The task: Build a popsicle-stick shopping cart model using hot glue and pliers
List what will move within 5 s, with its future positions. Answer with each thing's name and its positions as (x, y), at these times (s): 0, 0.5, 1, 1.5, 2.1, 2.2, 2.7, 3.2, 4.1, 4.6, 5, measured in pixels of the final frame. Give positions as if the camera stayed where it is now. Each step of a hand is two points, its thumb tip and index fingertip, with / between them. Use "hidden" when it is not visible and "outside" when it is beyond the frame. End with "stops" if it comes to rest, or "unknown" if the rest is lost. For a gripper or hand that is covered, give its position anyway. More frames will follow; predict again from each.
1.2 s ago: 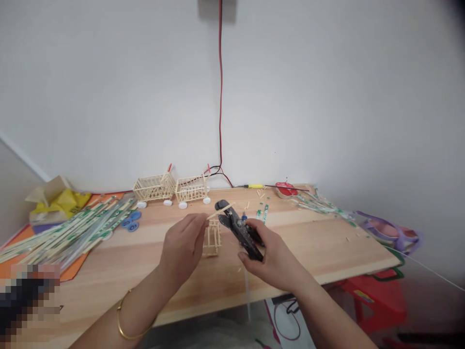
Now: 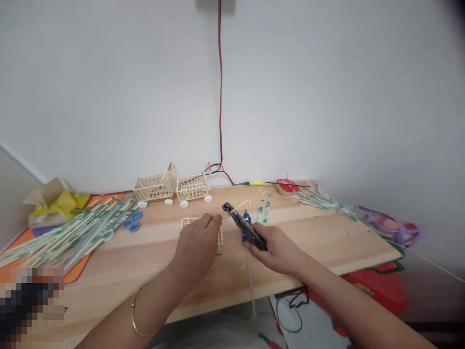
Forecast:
black cutting pliers: (243, 225) (259, 235) (266, 237) (272, 213) (267, 210) stops
short wooden stick: hidden hidden hidden (219, 218) (196, 205) (193, 207) (166, 211) (168, 213) (171, 216) (195, 214) (198, 215)
short wooden stick: hidden hidden hidden (222, 217) (200, 208) (197, 209) (200, 227) (200, 233) (201, 233) (199, 215) (203, 215)
left hand: (211, 227)/(218, 223) (226, 240)/(234, 240) (235, 234)/(242, 237) (226, 216)/(223, 218) (203, 207)/(199, 210) (201, 209)/(197, 212) (178, 213)/(179, 215) (188, 231)/(184, 240) (182, 217)/(183, 220) (200, 210)/(209, 211) (205, 212)/(213, 211)
right hand: (248, 242)/(252, 243) (262, 256)/(269, 264) (272, 256)/(276, 262) (271, 225)/(281, 214) (207, 219)/(206, 219) (203, 220)/(203, 221) (214, 227)/(213, 230) (211, 233)/(209, 235) (218, 229)/(218, 234) (205, 230)/(204, 232) (204, 233)/(210, 234)

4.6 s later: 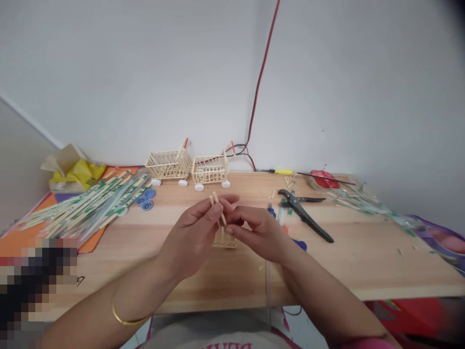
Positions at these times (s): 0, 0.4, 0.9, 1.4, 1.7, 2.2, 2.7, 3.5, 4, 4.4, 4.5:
short wooden stick: (216, 209) (217, 209) (254, 187) (232, 196) stops
short wooden stick: (219, 208) (224, 210) (256, 186) (244, 196) stops
wooden chopstick: hidden hidden hidden hidden hidden hidden (158, 194) (349, 234) (299, 266) (307, 229) (300, 226)
wooden chopstick: hidden hidden hidden hidden hidden hidden (161, 195) (352, 236) (302, 269) (313, 231) (306, 226)
clear green-printed chopstick wrapper: hidden hidden hidden hidden hidden (110, 211) (163, 181) (268, 274) (271, 294) hidden hidden
left hand: (223, 205)/(234, 209) (230, 211)/(240, 209) (148, 184)/(152, 188) (59, 218)/(57, 216) (92, 220)/(92, 224) (104, 217)/(98, 228) (140, 250)/(148, 246) (241, 300)/(237, 314) (253, 306)/(247, 327) unknown
right hand: (225, 229)/(224, 230) (224, 233)/(231, 234) (259, 199)/(269, 205) (256, 209)/(261, 211) (259, 200)/(264, 204) (275, 190)/(279, 192) (262, 192)/(254, 182) (424, 195)/(393, 213) (290, 269)/(295, 280) (307, 216)/(295, 216) (300, 216)/(287, 214)

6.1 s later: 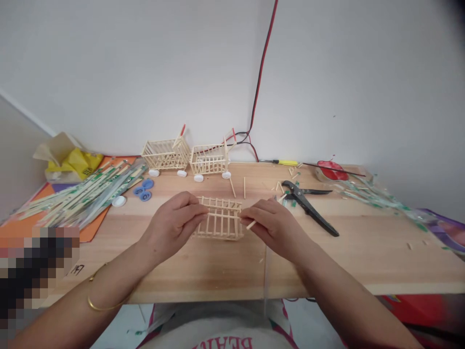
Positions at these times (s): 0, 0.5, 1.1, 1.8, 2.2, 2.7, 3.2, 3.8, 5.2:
black cutting pliers: (308, 206) (308, 206) (308, 206) (308, 206) (308, 206) (308, 206) (308, 206) (305, 200) (226, 210)
wooden chopstick: (227, 215) (220, 215) (221, 218) (223, 218) (223, 218) (237, 222) (241, 203) (200, 179) (215, 187)
wooden chopstick: (253, 223) (256, 221) (252, 222) (252, 218) (250, 218) (253, 224) (274, 208) (260, 182) (260, 182)
left hand: (202, 214)/(208, 210) (191, 213)/(198, 214) (193, 217)/(197, 219) (192, 216)/(196, 217) (195, 216)/(198, 217) (222, 228)/(231, 225) (219, 208)/(219, 209) (192, 186)/(194, 185) (205, 204)/(201, 205)
right hand: (246, 222)/(241, 220) (246, 220)/(240, 219) (244, 222)/(242, 224) (249, 223)/(244, 222) (249, 224)/(246, 224) (251, 226)/(246, 228) (266, 209)/(257, 203) (292, 203)/(288, 178) (239, 232)/(231, 208)

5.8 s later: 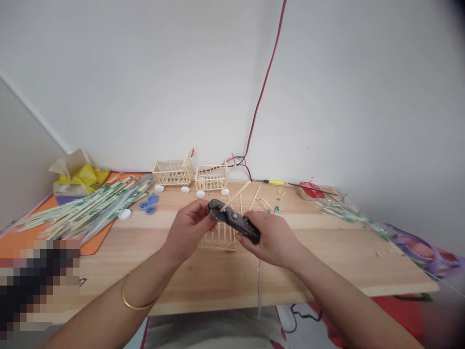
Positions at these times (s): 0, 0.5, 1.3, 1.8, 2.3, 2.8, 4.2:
black cutting pliers: (234, 219) (246, 255) (286, 211) (296, 213) (306, 218) stops
blue hot glue gun: (277, 233) (277, 233) (277, 233) (277, 233) (277, 233) hidden (302, 205)
wooden chopstick: (231, 199) (222, 275) (235, 213) (263, 254) (245, 232) (224, 235) (207, 191)
left hand: (220, 214)/(216, 214) (231, 272)/(252, 232) (230, 248)/(242, 217) (250, 282)/(271, 264) (241, 249)/(245, 235) (241, 218)/(239, 206) (212, 195)/(208, 195)
right hand: (241, 235)/(245, 230) (254, 276)/(263, 267) (285, 228)/(291, 219) (288, 220)/(288, 210) (262, 211)/(267, 218) (245, 218)/(240, 216) (300, 213)/(296, 213)

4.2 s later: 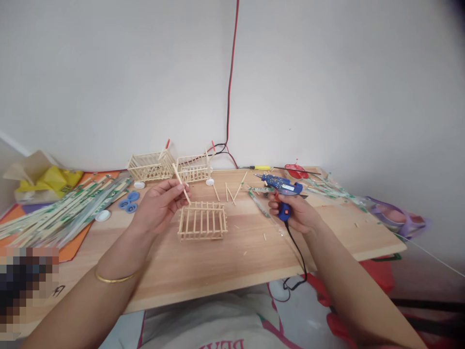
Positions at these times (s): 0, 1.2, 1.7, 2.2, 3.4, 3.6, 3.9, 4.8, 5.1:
blue hot glue gun: (282, 188) (338, 187) (254, 186) (248, 195) (248, 188) (251, 192) (249, 198) stops
wooden chopstick: (181, 183) (269, 184) (198, 219) (93, 271) (191, 190) (201, 194) (209, 195) (210, 202) (209, 201)
clear green-printed chopstick wrapper: (259, 203) (285, 195) hidden hidden hidden hidden hidden hidden hidden
left hand: (186, 187)/(184, 187) (257, 184)/(258, 190) unknown
right hand: (278, 195)/(276, 196) (326, 194)/(327, 192) (247, 195)/(246, 194) (238, 205)/(240, 203) (238, 195)/(238, 198) (240, 203)/(242, 207) (236, 206)/(242, 208) (234, 203)/(242, 208) (233, 203)/(240, 207)

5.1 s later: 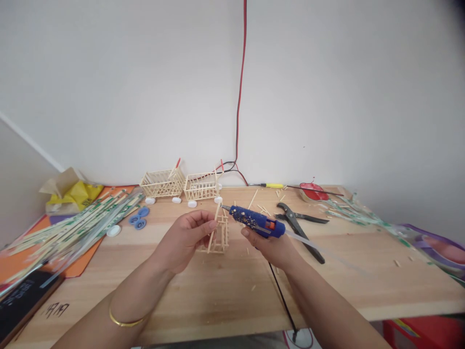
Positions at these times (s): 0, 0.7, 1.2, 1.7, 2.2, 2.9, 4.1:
blue hot glue gun: (256, 222) (253, 229) (252, 230) (253, 236) (245, 238) (267, 229) hidden
wooden chopstick: (214, 227) (212, 225) (211, 219) (204, 211) (204, 210) (210, 204) (208, 220)
left hand: (221, 224)/(216, 226) (217, 223)/(213, 216) (213, 221)/(207, 211) (205, 210)/(196, 205) (205, 209)/(196, 205) (209, 221)/(196, 207) (191, 217)/(193, 206)
right hand: (240, 229)/(248, 234) (238, 240)/(236, 233) (237, 241)/(237, 235) (237, 247)/(245, 246) (233, 251)/(244, 250) (268, 240)/(272, 230) (233, 222)/(233, 228)

